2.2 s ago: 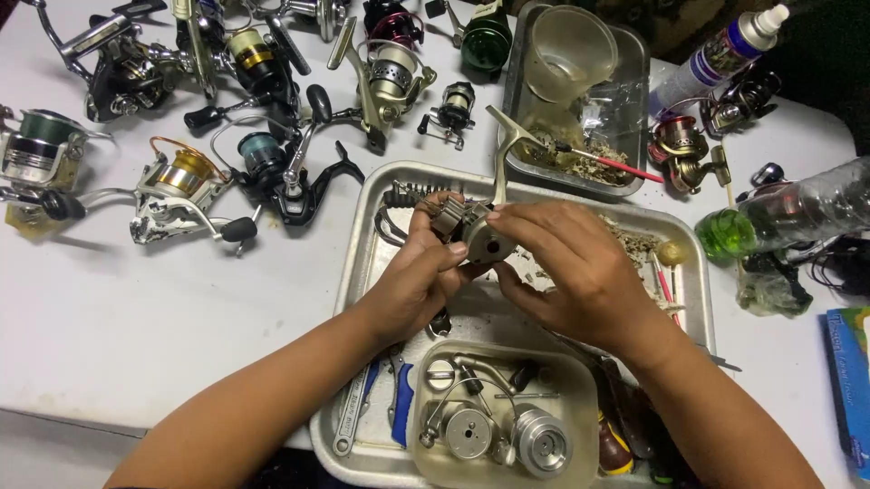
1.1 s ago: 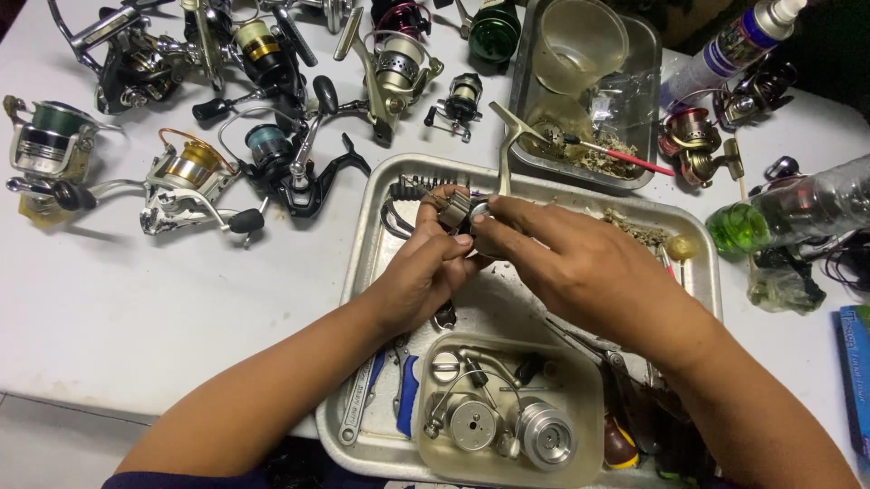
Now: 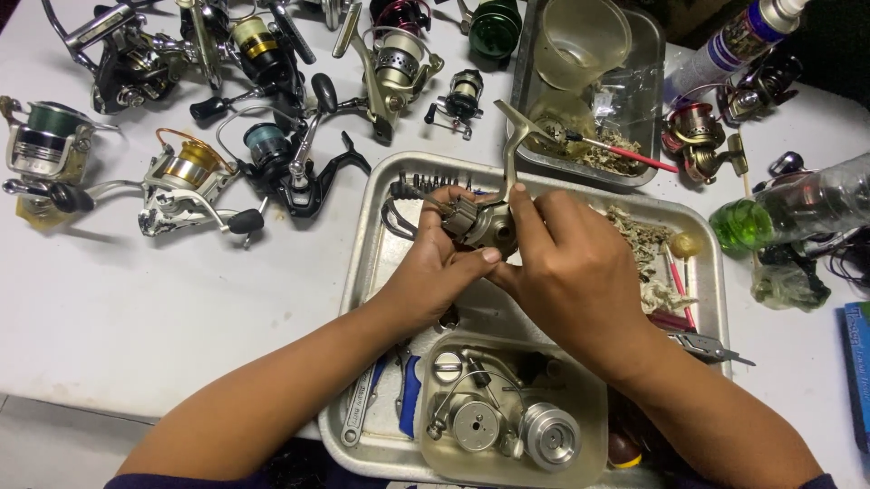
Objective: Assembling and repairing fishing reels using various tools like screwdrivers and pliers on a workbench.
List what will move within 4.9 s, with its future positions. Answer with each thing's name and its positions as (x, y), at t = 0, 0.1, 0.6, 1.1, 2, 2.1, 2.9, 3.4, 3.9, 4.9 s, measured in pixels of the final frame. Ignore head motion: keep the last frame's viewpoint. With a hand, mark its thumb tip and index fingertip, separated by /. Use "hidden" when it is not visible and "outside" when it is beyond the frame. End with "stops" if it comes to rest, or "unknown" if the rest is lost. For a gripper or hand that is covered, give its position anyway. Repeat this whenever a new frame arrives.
silver-grey spinning reel body: (489, 224) (486, 223) (489, 227) (491, 233) (504, 252) (509, 256) (507, 266) (507, 260) (469, 200) (446, 194)
left hand: (492, 253)/(472, 197) (491, 252)/(469, 199) (494, 250)/(476, 201) (496, 267)/(479, 205) (511, 282)/(499, 218) (515, 290)/(503, 220) (512, 294)/(505, 221) (515, 283)/(502, 211) (481, 215)/(468, 171) (462, 202)/(449, 170)
right hand: (465, 258)/(521, 187) (472, 248)/(515, 187) (496, 263)/(503, 200) (497, 264)/(515, 207) (549, 268)/(556, 224) (544, 276)/(551, 224) (539, 293)/(566, 210) (532, 294)/(560, 207) (664, 213)/(664, 208) (527, 242)/(526, 243)

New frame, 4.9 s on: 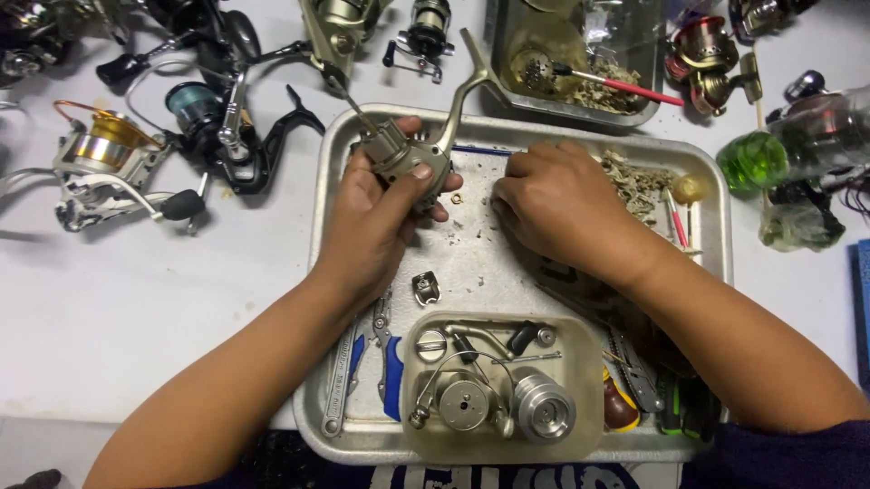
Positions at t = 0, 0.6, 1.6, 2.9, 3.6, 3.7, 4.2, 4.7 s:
silver-grey spinning reel body: (412, 160) (445, 182) (482, 214) (484, 217) (487, 220) (488, 220) (485, 215) (463, 192)
left hand: (430, 170)/(414, 128) (454, 194)/(454, 153) (500, 243)/(499, 189) (503, 251)/(505, 188) (506, 258)/(506, 194) (505, 259)/(507, 192) (504, 257)/(503, 189) (487, 218)/(481, 176)
right hand: (514, 205)/(512, 206) (562, 180)/(552, 157) (515, 239)/(513, 219) (516, 238)/(529, 229) (514, 245)/(523, 229) (513, 241)/(526, 232) (514, 236)/(524, 229) (541, 226)/(559, 200)

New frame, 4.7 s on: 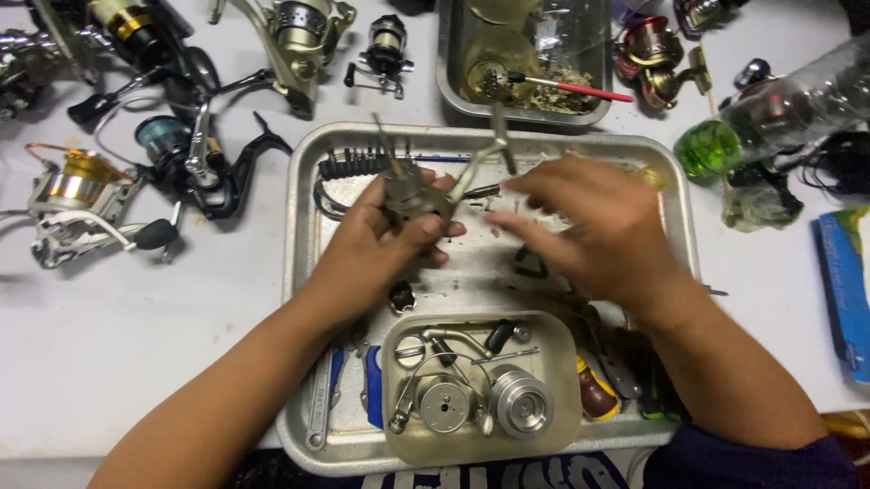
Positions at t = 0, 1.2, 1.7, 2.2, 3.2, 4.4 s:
silver-grey spinning reel body: (419, 198) (540, 196) (606, 195) (620, 185) (671, 166) (645, 182)
crumpled white tissue: hidden (630, 265) (634, 252) (618, 244) (468, 182) (400, 128)
left hand: (440, 221)/(438, 182) (553, 213)/(553, 154) (627, 210)/(611, 133) (596, 244)/(593, 236) (460, 193)/(482, 170) (412, 158)/(427, 125)
right hand: (493, 224)/(508, 198) (642, 240)/(641, 210) (676, 192)/(658, 156) (683, 177)/(670, 166) (735, 164)/(730, 160) (696, 182)/(703, 177)

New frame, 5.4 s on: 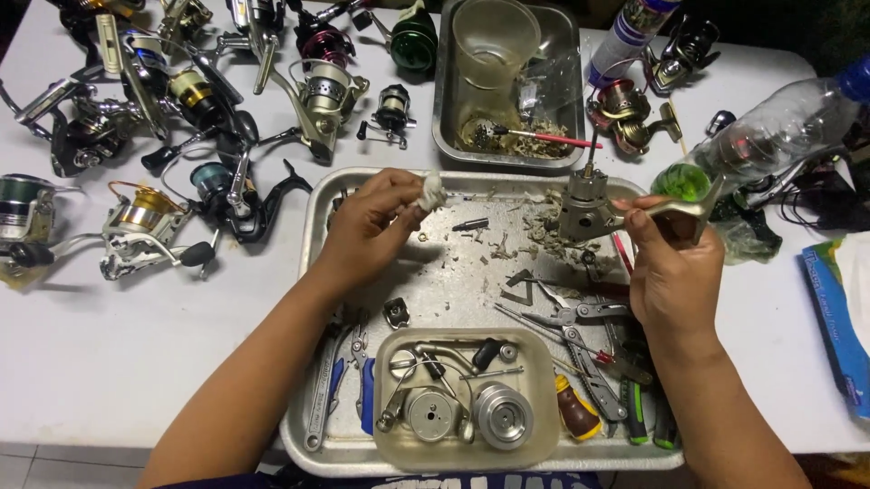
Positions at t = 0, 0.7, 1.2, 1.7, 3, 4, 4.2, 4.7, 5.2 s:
silver-grey spinning reel body: (594, 213) (585, 218) (629, 194) (602, 185) (417, 188) (392, 188) (386, 186) (389, 186) (391, 192)
crumpled white tissue: (430, 194) (414, 202) (555, 265) (606, 247) stops
long red-handled screwdriver: (585, 349) (585, 349) (585, 349) (585, 349) (585, 349) (585, 349) (583, 351) (621, 318) (523, 259)
left hand: (426, 217)/(437, 200) (404, 197)/(409, 207) (537, 251)/(551, 249) (547, 265)/(559, 246) (424, 209)/(416, 187) (399, 195)/(395, 170) (395, 193)/(390, 165) (414, 196)/(396, 175) (419, 208)/(401, 178)
right hand: (633, 213)/(643, 205) (623, 215)/(630, 208) (675, 195)/(683, 191) (654, 183)/(666, 171) (576, 237)/(577, 234) (606, 314)/(604, 305) (593, 366)/(605, 349) (636, 333)/(629, 315) (536, 270)/(532, 262)

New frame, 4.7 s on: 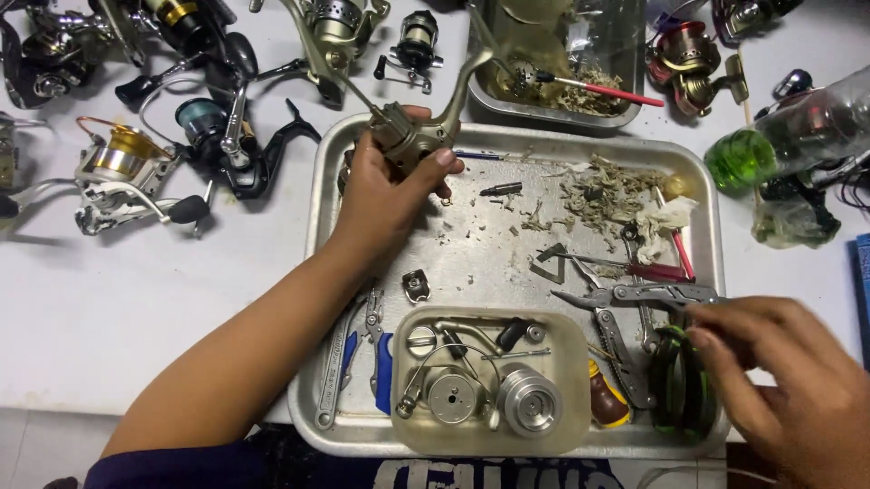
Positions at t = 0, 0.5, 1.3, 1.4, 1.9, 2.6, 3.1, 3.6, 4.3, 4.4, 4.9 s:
long red-handled screwdriver: (673, 308) (576, 239) (639, 204) (692, 192) (742, 209) (565, 243) (562, 241) (557, 244) stops
left hand: (451, 156)/(425, 126) (460, 171)/(434, 131) (452, 153)/(423, 126) (451, 153)/(419, 126) (444, 144)/(409, 129) (454, 165)/(420, 131) stops
right hand: (698, 331)/(692, 310) (604, 259)/(601, 250) (653, 225)/(652, 204) (713, 213)/(705, 190) (758, 216)/(758, 193) (591, 280)/(586, 257) (584, 277)/(585, 256) (586, 280)/(577, 260) (583, 285)/(579, 267) (595, 284)/(577, 266) (584, 288)/(581, 265)

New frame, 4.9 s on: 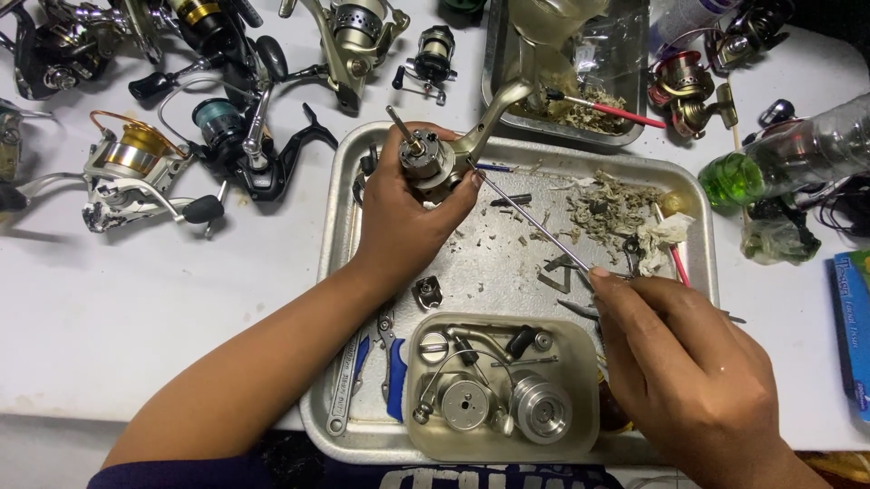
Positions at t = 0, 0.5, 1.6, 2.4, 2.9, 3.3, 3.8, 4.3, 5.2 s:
long red-handled screwdriver: (576, 261) (572, 260) (579, 253) (590, 258) (582, 244) (598, 243) (596, 243) (590, 243) (605, 245)
left hand: (479, 179)/(449, 148) (479, 181)/(447, 145) (477, 179)/(449, 156) (484, 179)/(448, 159) (476, 171)/(444, 133) (472, 169)/(441, 140) (473, 176)/(449, 117) (471, 175)/(446, 124) (479, 182)/(457, 119)
right hand: (604, 297)/(603, 275) (607, 300)/(599, 280) (607, 287)/(603, 266) (611, 285)/(620, 272) (617, 283)/(613, 260) (619, 268)/(632, 249) (616, 268)/(635, 248) (613, 272)/(610, 238) (604, 276)/(638, 244)

